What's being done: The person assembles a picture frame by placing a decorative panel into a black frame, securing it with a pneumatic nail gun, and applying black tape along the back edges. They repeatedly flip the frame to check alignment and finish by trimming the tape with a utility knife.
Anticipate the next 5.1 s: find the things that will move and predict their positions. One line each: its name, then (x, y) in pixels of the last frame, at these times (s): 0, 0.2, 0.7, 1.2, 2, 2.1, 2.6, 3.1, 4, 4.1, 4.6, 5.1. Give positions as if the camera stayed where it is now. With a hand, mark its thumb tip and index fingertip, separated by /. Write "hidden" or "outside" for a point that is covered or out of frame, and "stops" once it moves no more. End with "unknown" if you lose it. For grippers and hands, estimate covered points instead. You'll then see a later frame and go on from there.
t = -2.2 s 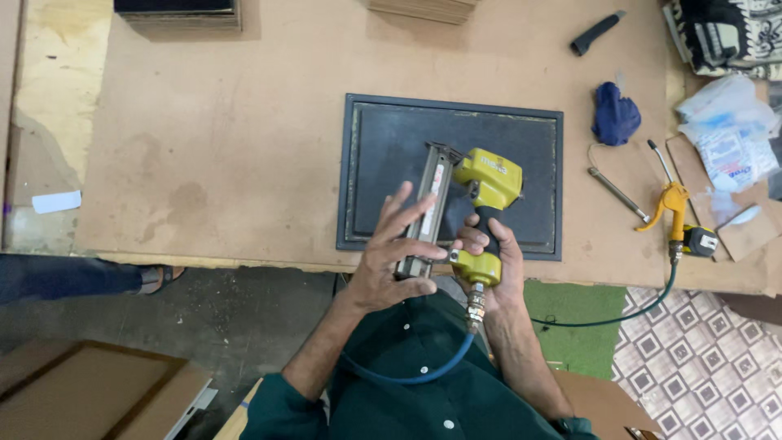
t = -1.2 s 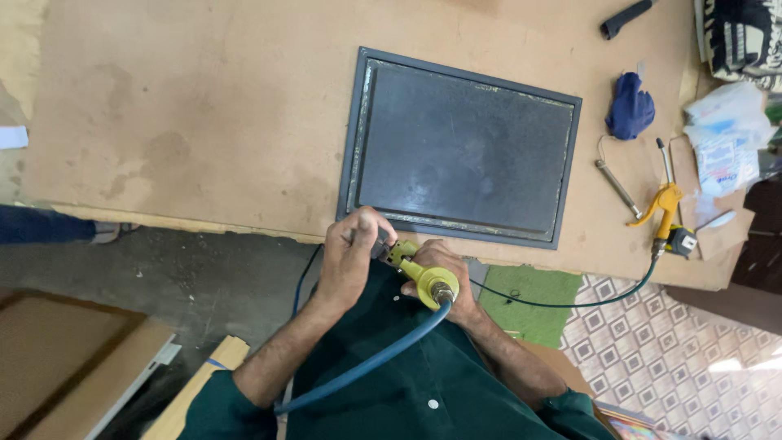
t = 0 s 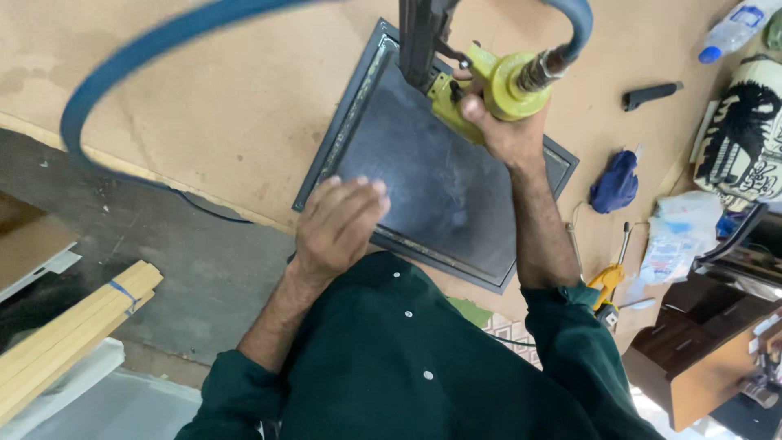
yellow-green pneumatic nail gun with blue hose: (477, 76) (488, 76) (472, 50) (469, 38) (466, 32) (467, 32) (473, 32) (481, 32) (479, 33) (477, 35) (473, 32) (507, 86)
left hand: (374, 217)/(378, 201) (341, 144)/(329, 120) (364, 95)/(352, 79) (366, 90)/(356, 79) (366, 92)/(356, 75) (366, 92)/(355, 74) (367, 93)/(356, 76) (366, 93)/(357, 82) (367, 92)/(357, 83) (367, 92)/(356, 84) (365, 91)/(356, 82) (339, 133)/(327, 114)
right hand: (466, 101)/(479, 74) (482, 97)/(495, 81) (467, 69)/(478, 51) (461, 51)/(468, 48) (464, 46)/(474, 49) (463, 47)/(476, 47) (470, 43)/(478, 54) (475, 46)/(482, 60) (469, 45)/(480, 57) (468, 48)/(479, 52) (464, 46)/(477, 41) (531, 133)/(527, 89)

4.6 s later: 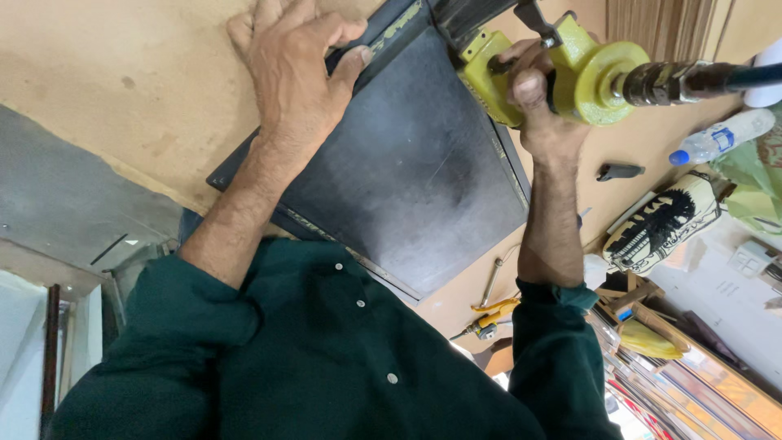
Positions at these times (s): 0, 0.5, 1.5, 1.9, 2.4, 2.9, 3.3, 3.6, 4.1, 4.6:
yellow-green pneumatic nail gun with blue hose: (540, 64) (563, 195) (315, 252) (298, 257) (293, 256) (284, 261) (285, 261) (286, 258) (286, 256) (304, 285)
left hand: (364, 53)/(356, 35) (309, 106)/(298, 70) (231, 171)/(196, 148) (226, 169)/(190, 145) (221, 172)/(188, 157) (220, 172)/(185, 163) (222, 170)/(186, 163) (223, 172)/(190, 165) (223, 170)/(191, 167) (219, 177)/(182, 164)
right hand: (524, 81)/(534, 72) (566, 274)/(577, 200) (304, 296)/(327, 248) (290, 307)/(315, 251) (283, 307)/(308, 255) (276, 315)/(302, 258) (275, 316)/(301, 256) (277, 312)/(303, 255) (279, 310)/(306, 250) (297, 341)/(315, 281)

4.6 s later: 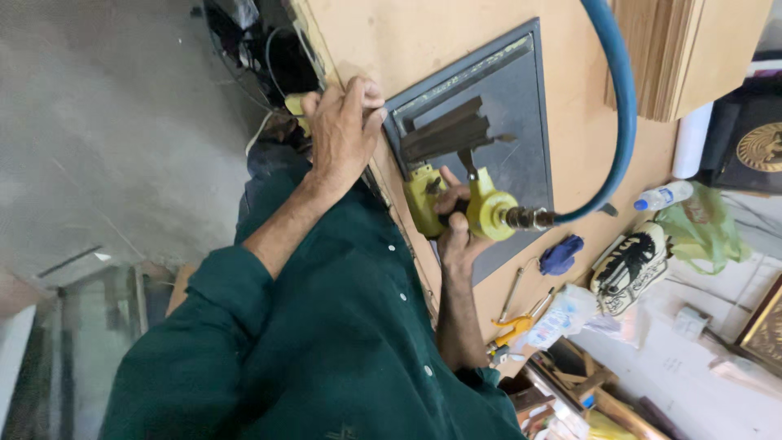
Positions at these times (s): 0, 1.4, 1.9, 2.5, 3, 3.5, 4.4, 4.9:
yellow-green pneumatic nail gun with blue hose: (459, 181) (451, 249) (476, 304) (507, 336) (517, 340) (556, 291) (562, 280) (561, 280)
left hand: (383, 114)/(376, 90) (444, 151)/(464, 138) unknown
right hand: (456, 217)/(451, 194) (420, 284)/(445, 261) (445, 325)/(471, 313) (491, 332)/(503, 339) (506, 340)/(508, 338) (556, 296)/(539, 290) (563, 289)/(548, 283) (562, 287)/(549, 283)

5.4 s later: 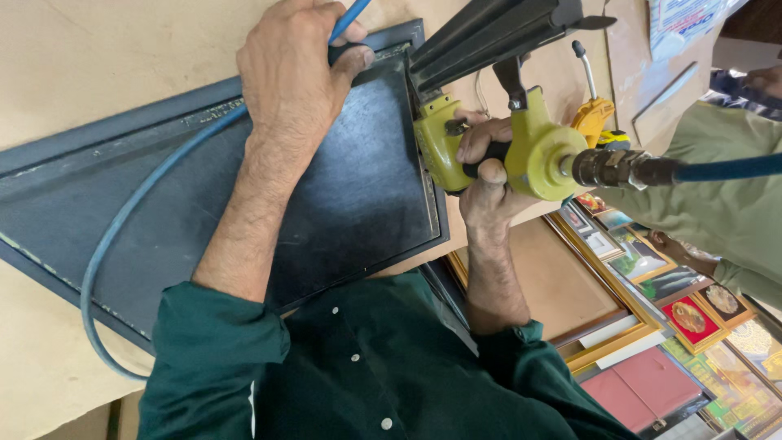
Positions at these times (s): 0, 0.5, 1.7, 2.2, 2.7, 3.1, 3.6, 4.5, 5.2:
yellow-green pneumatic nail gun with blue hose: (503, 116) (525, 169) (421, 361) (481, 326) (518, 294) (511, 188) (463, 166) (451, 179) (456, 200)
left hand: (369, 56)/(347, 34) (370, 50)/(345, 23) (171, 409)/outside (349, 307)/(319, 307) (387, 303)/(344, 307) (431, 229)/(387, 265) (441, 199)/(425, 221) (439, 201)/(434, 210) (444, 203)/(438, 211)
right hand: (489, 179)/(497, 131) (510, 226)/(515, 173) (422, 369)/(427, 337) (495, 331)/(484, 301) (522, 311)/(505, 287) (565, 237)/(516, 201) (497, 190)/(469, 182) (529, 203)/(451, 188) (544, 228)/(468, 203)

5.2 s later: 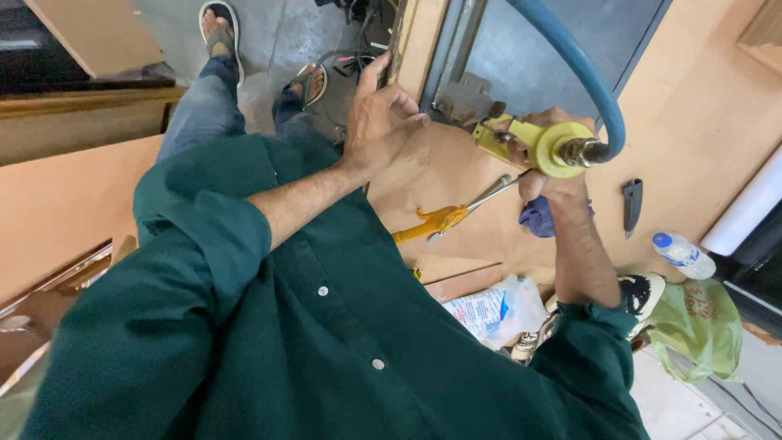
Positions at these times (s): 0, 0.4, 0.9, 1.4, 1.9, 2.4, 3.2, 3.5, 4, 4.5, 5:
yellow-green pneumatic nail gun with blue hose: (519, 132) (566, 188) (500, 314) (385, 244) outside outside stops
orange-yellow air blow gun: (435, 222) (435, 222) hidden hidden hidden outside (227, 332) (286, 324) (369, 343) (339, 328) (313, 316)
left hand: (427, 121)/(413, 111) (409, 132)/(433, 104) (279, 262)/(282, 259) (140, 229)/(150, 212) (242, 114)/(237, 127) outside (404, 37)/(362, 84) outside outside/(349, 3) outside outside
right hand: (530, 195)/(524, 140) (573, 224)/(594, 200) (470, 376)/(542, 350) (350, 267)/(396, 265) outside unknown

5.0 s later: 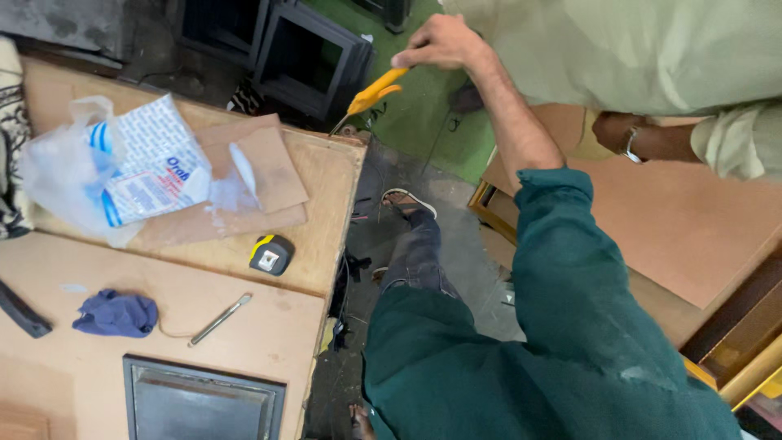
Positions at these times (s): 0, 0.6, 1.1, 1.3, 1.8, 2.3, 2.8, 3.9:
black picture frame with gold decorative panel: (202, 409) (202, 409) (202, 409) (202, 409) (220, 408) (222, 393) (223, 384) outside
left hand: (330, 398)/(341, 383) (337, 391)/(342, 378) outside/(331, 437) outside outside outside outside outside
right hand: (383, 68)/(403, 62) (328, 138)/(347, 132) (378, 157)/(388, 162) (319, 280)/(322, 273) (292, 355)/(283, 338) (285, 354)/(280, 341) (287, 353)/(282, 337) (153, 388)/(135, 383)

